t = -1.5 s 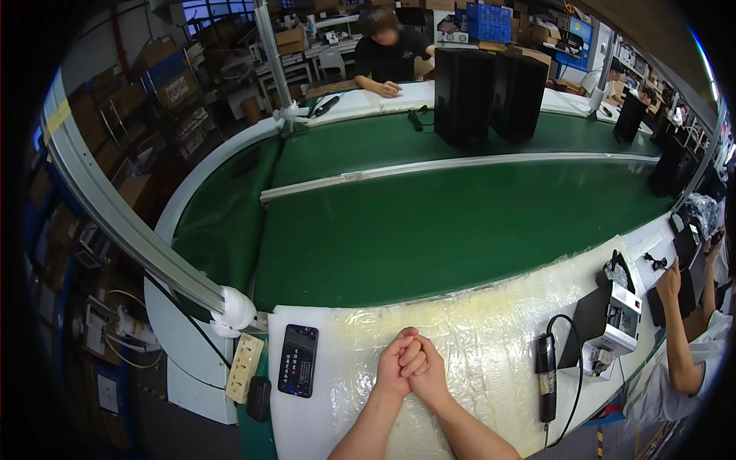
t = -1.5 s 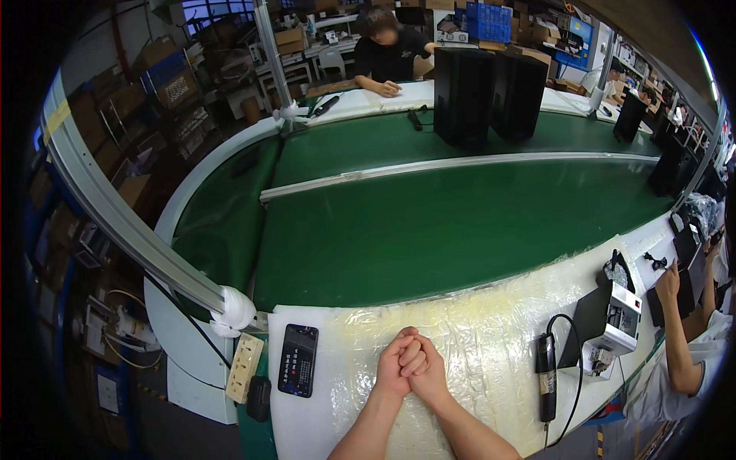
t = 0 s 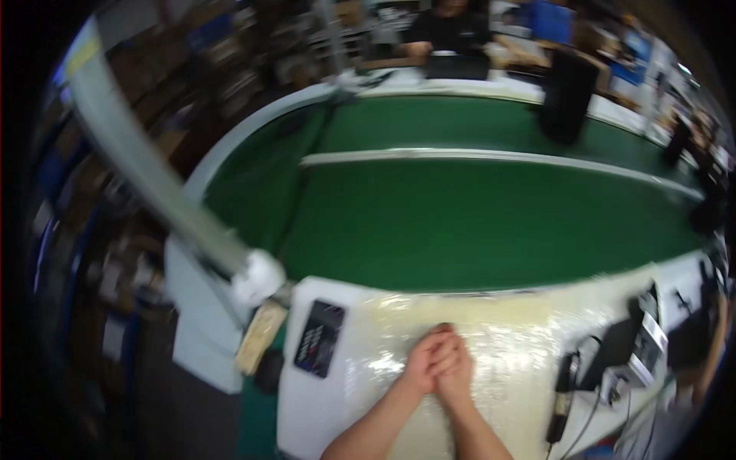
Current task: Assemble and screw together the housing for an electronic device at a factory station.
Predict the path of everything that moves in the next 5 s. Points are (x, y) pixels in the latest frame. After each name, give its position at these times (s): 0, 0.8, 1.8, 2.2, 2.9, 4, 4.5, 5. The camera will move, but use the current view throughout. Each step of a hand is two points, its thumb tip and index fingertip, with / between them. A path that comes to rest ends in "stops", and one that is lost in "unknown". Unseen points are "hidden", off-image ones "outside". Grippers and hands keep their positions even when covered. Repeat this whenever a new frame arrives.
left hand: (443, 335)/(451, 330) (458, 330)/(467, 322) (453, 332)/(464, 325) (449, 332)/(459, 326) stops
right hand: (438, 354)/(442, 335) (449, 345)/(450, 332) (440, 335)/(443, 327) (440, 351)/(446, 328) stops

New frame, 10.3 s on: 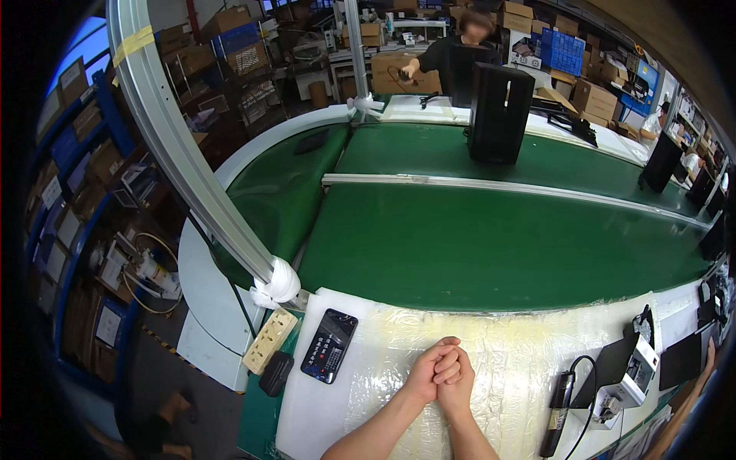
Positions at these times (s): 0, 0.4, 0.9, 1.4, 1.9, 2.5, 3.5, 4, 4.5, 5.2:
black device housing with power cord: (462, 78) (462, 78) (462, 78) (462, 78) (462, 78) (462, 78) (517, 203) (477, 304) (457, 440) outside
black corded electric screwdriver: (559, 414) (559, 414) (559, 414) (559, 414) (559, 414) (559, 414) (559, 414) (559, 414) (559, 414) (628, 437)
right hand: (440, 363)/(446, 347) (440, 363)/(446, 346) (440, 363)/(446, 345) (439, 363)/(445, 346) (436, 354)/(444, 338) (452, 342)/(456, 330) (445, 341)/(443, 331) (494, 330)/(488, 322) (530, 363)/(520, 351) (636, 420)/(660, 403)

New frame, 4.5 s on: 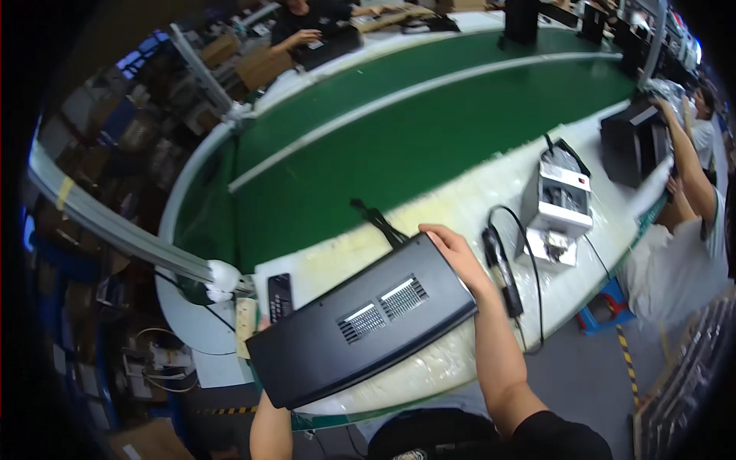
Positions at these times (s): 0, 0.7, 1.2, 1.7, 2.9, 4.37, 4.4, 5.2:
black device housing with power cord: (362, 322) (372, 327) (378, 326) (367, 326) (369, 324) (349, 343) (348, 343) (365, 326)
black corded electric screwdriver: (503, 271) (584, 267) (602, 220) (502, 135) (592, 177) (179, 277) (179, 276) (571, 226)
left hand: (253, 307)/(275, 315) (346, 274)/(346, 268) (431, 271)/(409, 238) (440, 269)/(414, 242) (376, 292)/(360, 266) (342, 313)/(327, 299) (342, 313)/(327, 299) (249, 295)/(284, 316)
right hand: (427, 236)/(420, 231) (583, 247)/(607, 220) (597, 192)/(623, 181) (498, 59)/(511, 19) (580, 122)/(604, 114) (193, 260)/(182, 178) (194, 261)/(181, 180) (630, 154)/(637, 71)

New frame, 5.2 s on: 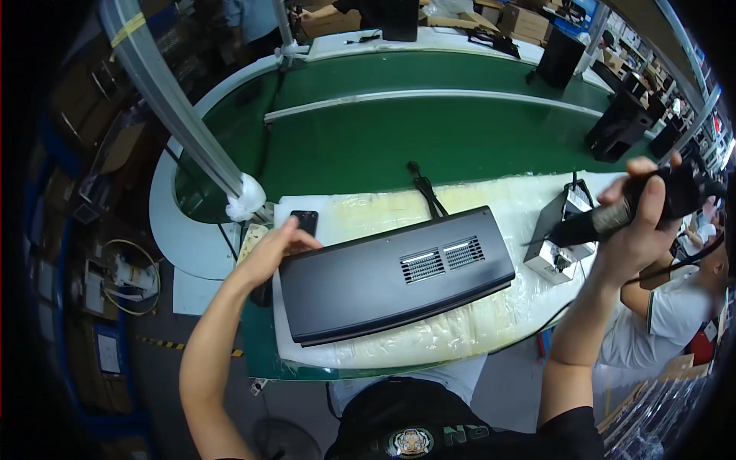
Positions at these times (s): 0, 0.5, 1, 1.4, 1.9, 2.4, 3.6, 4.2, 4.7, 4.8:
black device housing with power cord: (397, 278) (377, 263) (489, 216) (496, 211) (497, 215) (499, 213) (430, 210) (456, 233) stops
black corded electric screwdriver: (621, 212) (609, 239) (681, 149) (656, 51) (618, 29) (609, 33) (609, 242) (655, 264) (573, 124) (542, 108)
left hand: (292, 217)/(318, 249) (246, 164)/(261, 209) (545, 173)/(514, 126) (558, 172)/(525, 141) (556, 171)/(524, 141) (558, 172)/(523, 140) (356, 203)/(363, 204) (472, 169)/(455, 182) (462, 228)/(437, 204) (462, 227)/(437, 205)
right hand: (657, 182)/(669, 149) (608, 219)/(625, 221) (702, 109)/(689, 109) unknown

